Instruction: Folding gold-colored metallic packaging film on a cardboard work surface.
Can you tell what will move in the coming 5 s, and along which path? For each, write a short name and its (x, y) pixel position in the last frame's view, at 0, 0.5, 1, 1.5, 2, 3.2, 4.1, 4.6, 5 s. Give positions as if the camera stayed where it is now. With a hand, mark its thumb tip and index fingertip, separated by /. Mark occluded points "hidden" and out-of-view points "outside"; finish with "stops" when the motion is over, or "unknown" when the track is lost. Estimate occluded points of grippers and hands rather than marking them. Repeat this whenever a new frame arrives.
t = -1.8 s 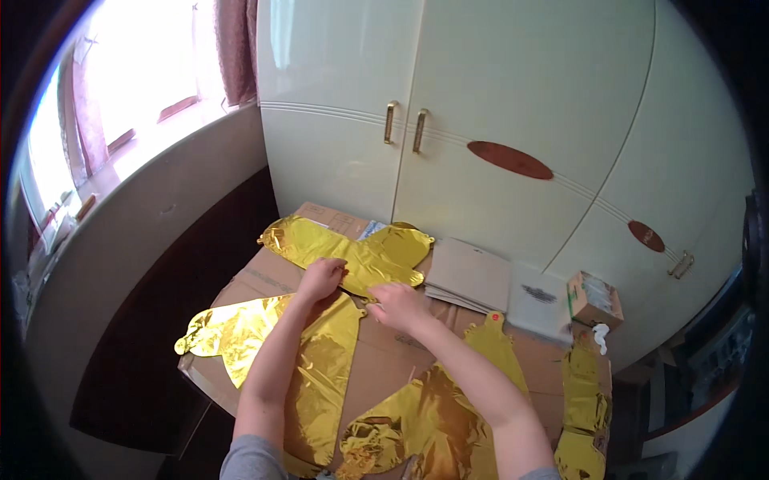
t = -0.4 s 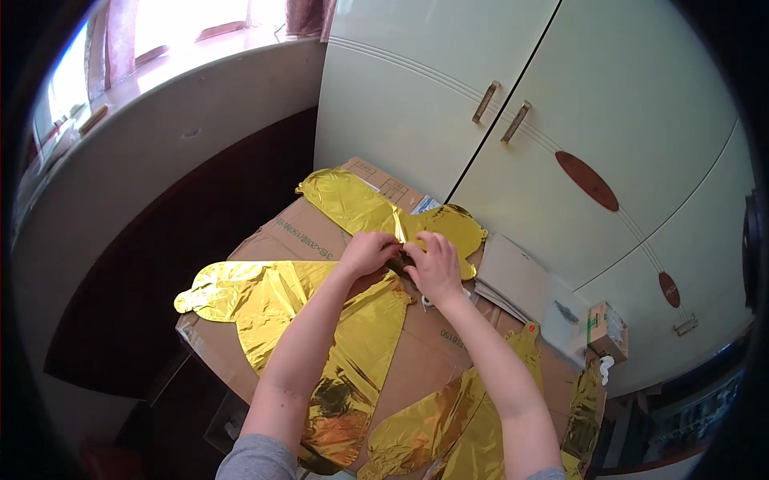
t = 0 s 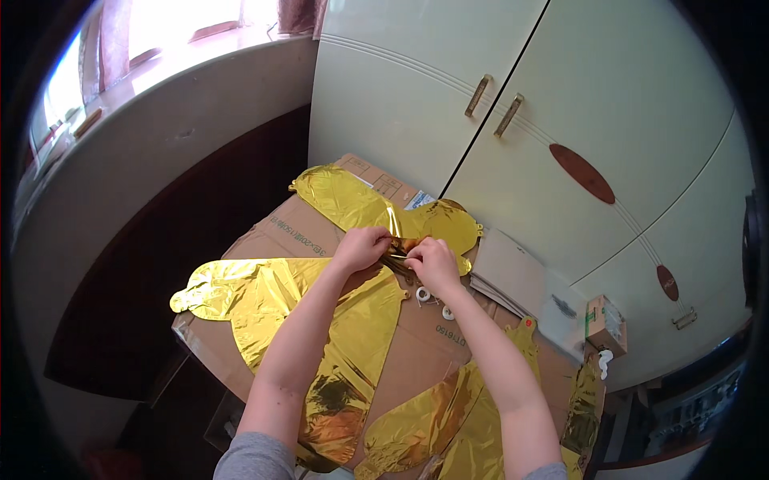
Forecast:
gold foil balloon sheet: (375, 216) (374, 216) (374, 216) (374, 217) (375, 217) (384, 153) (569, 389) (623, 409) (514, 434)
left hand: (388, 242)/(387, 239) (391, 251)/(387, 242) (391, 254)/(388, 244) (390, 244)/(388, 242) (393, 249)/(394, 242) (343, 86)/(357, 69) (549, 386)/(571, 352) (575, 322)/(586, 311) (485, 391)/(499, 383)
right hand: (406, 262)/(410, 258) (409, 252)/(412, 249) (409, 255)/(413, 250) (431, 254)/(432, 250) (418, 257)/(425, 257) (404, 260)/(434, 220) (602, 399)/(608, 386) (653, 447)/(662, 441) outside

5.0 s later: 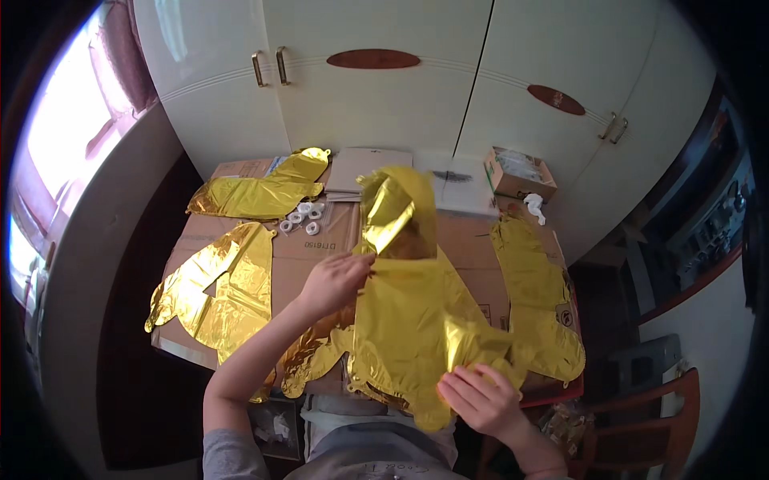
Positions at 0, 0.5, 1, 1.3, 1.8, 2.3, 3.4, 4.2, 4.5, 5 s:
gold foil balloon sheet: (402, 306) (397, 326) (405, 331) (406, 333) (407, 335) (410, 330) (405, 332) (400, 341) (399, 342) (399, 323)
left hand: (362, 277)/(367, 264) (355, 289)/(362, 276) (397, 349)/(407, 309) (400, 353)/(410, 310) (399, 356)/(408, 310) (399, 356)/(407, 309) (401, 354)/(395, 305) (413, 326)/(424, 302) (409, 328)/(424, 296) (409, 337)/(426, 300)
right hand: (452, 393)/(444, 384) (433, 406)/(425, 395) (429, 408)/(421, 396) (428, 408)/(419, 395) (438, 359)/(439, 340) (440, 293)/(450, 281) (423, 313)/(422, 286) (422, 324)/(423, 271) (422, 327)/(423, 272) (425, 322)/(440, 269)

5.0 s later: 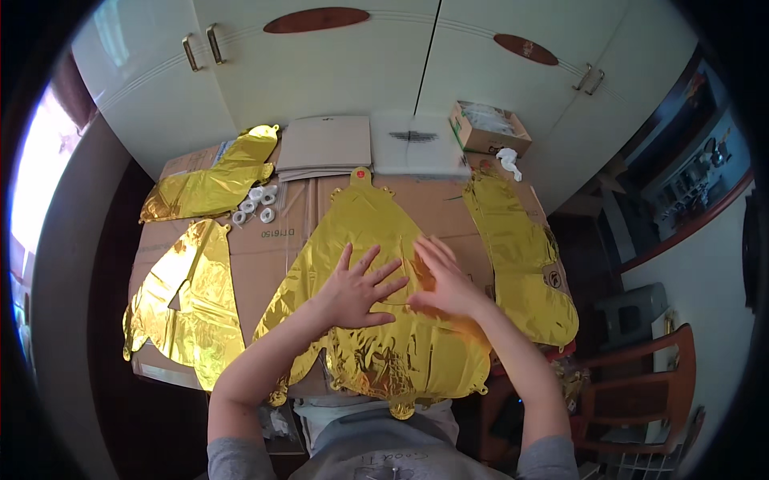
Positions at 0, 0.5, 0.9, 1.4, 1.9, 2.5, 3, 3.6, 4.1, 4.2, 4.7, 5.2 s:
right hand: (407, 302)/(417, 241) (464, 402)/(469, 391) (407, 402)/(411, 399) (372, 400)/(372, 395) (407, 367)/(406, 352) (405, 373)/(411, 325) (409, 382)/(404, 350) (417, 393)/(409, 389) (412, 394)/(415, 397) (413, 396)/(413, 397) stops

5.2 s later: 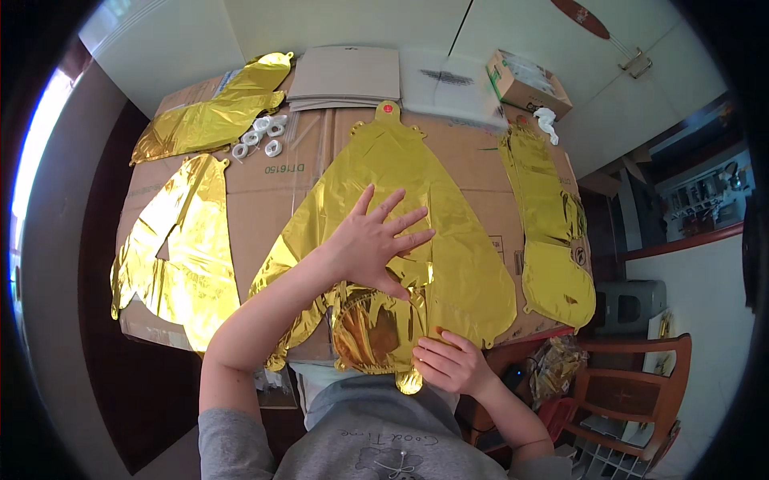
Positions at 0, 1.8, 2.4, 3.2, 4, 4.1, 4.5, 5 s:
gold foil balloon sheet: (394, 269) (393, 269) (394, 269) (395, 271) (393, 273) (394, 272) (383, 304) (382, 303)
right hand: (424, 363)/(418, 364) (431, 357)/(419, 320) (453, 373)/(457, 356) (400, 382)/(403, 377) (426, 338)/(426, 320) stops

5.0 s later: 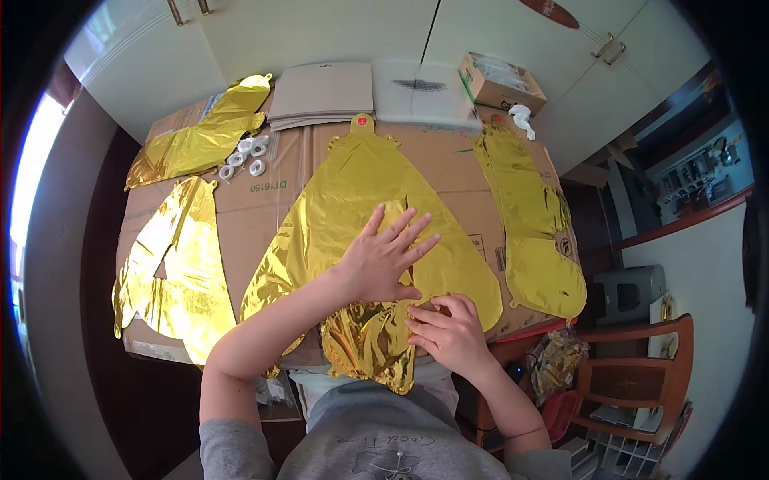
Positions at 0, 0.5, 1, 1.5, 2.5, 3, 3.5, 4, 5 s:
gold foil balloon sheet: (369, 307) (368, 301) (369, 308) (369, 306) (372, 303) (370, 270) (373, 272) (372, 268) (377, 276)
right hand: (411, 341)/(411, 323) (411, 340)/(410, 322) (422, 348)/(412, 334) (418, 360)/(409, 352) (433, 313)/(437, 285) (429, 303)/(424, 273) (430, 313)/(427, 282) (430, 315)/(429, 284) (473, 314)/(500, 278)

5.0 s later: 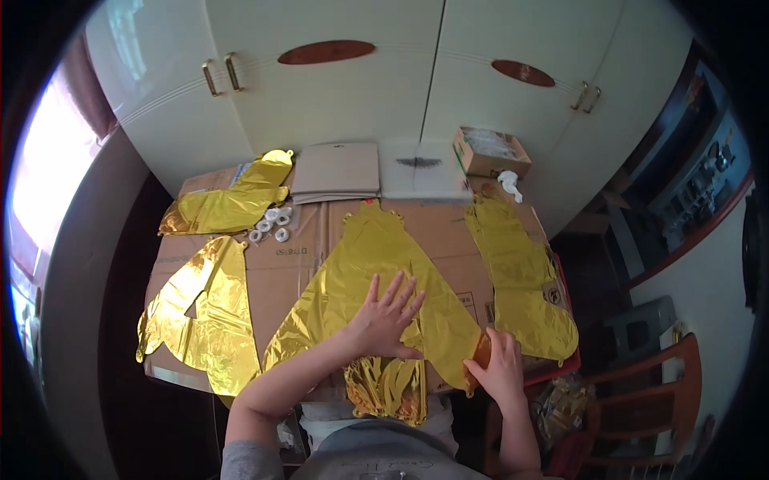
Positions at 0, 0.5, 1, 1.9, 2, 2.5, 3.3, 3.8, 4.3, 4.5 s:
gold foil balloon sheet: (382, 330) (385, 334) (384, 335) (379, 334) (378, 334) (376, 336) (369, 340) stops
left hand: (420, 356)/(420, 290) (409, 362)/(411, 298) (407, 363)/(408, 297) (401, 363)/(402, 299) unknown
right hand: (468, 362)/(491, 329) (468, 362)/(487, 344) (466, 363)/(480, 332) (447, 361)/(459, 342) (446, 363)/(457, 346) (423, 366)/(431, 355) (417, 352)/(409, 340) (422, 359)/(410, 351) stops

